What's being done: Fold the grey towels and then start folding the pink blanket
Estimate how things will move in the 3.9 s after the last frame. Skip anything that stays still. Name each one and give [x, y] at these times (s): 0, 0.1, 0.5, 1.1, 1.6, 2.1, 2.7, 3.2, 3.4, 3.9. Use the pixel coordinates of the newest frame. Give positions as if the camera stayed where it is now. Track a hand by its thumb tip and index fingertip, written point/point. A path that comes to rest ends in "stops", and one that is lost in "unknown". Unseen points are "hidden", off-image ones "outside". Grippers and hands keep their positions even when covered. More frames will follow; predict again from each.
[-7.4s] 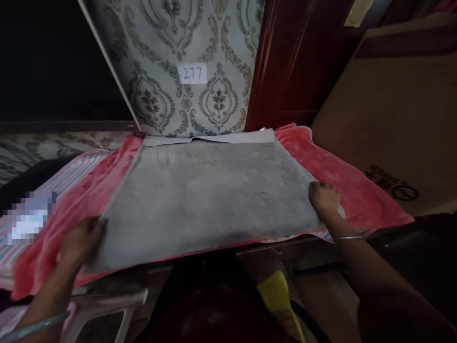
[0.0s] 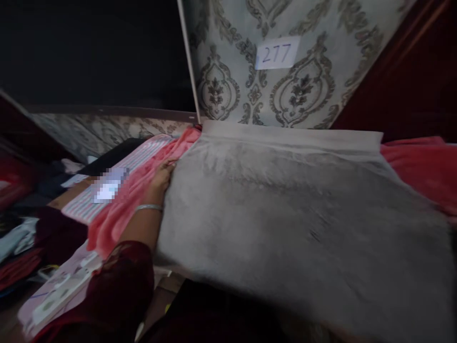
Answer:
grey towel: [278, 224] [278, 224] [274, 226] [275, 226] [276, 228] [274, 230] [255, 225] [256, 226] [252, 227] [267, 224]
left hand: [178, 164]/[178, 160] [177, 163]/[176, 159] [185, 172]/[183, 166] [180, 169]/[177, 163] [180, 172]/[179, 169] [177, 170]/[174, 170] [184, 167]/[179, 168] [241, 185]/[243, 182] [239, 182]/[240, 183] [240, 180]/[239, 183]

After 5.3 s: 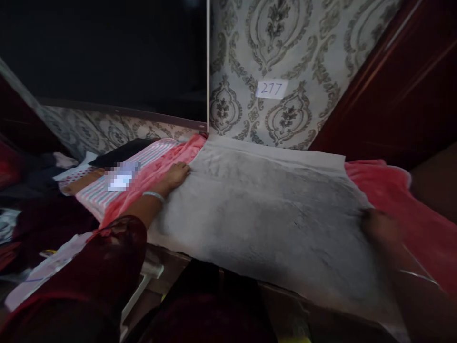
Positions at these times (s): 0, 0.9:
left hand: [190, 173]/[191, 173] [227, 178]/[225, 179]
right hand: [363, 215]/[357, 213] [314, 198]/[308, 194]

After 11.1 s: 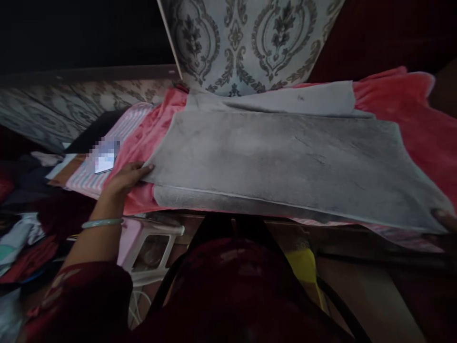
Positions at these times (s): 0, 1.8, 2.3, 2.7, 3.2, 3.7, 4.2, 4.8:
grey towel: [275, 160] hidden [261, 155] [264, 154] [253, 152] [259, 154] [250, 154] [267, 163]

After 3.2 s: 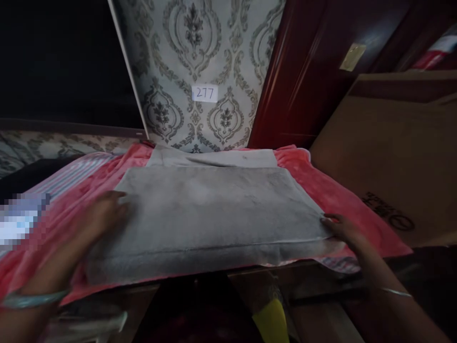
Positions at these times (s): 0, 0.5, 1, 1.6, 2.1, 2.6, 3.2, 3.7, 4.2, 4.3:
grey towel: [214, 205] [221, 205] [213, 205] [229, 213] [216, 219] [209, 211] [217, 213] [215, 207] [212, 210] [211, 210]
left hand: [126, 204]/[125, 199] [230, 193]/[231, 183] [229, 195]/[231, 184] [233, 199]/[232, 187] [141, 182]/[137, 177] [166, 177]/[161, 170] [243, 183]/[241, 175] stops
right hand: [322, 217]/[322, 216] [237, 194]/[235, 183] [279, 174]/[280, 169] [246, 183]/[247, 177] [247, 183]/[248, 177] [246, 180]/[246, 174] [260, 176]/[263, 171] [278, 169]/[279, 168] [283, 168]/[282, 171] [281, 170]/[281, 172]

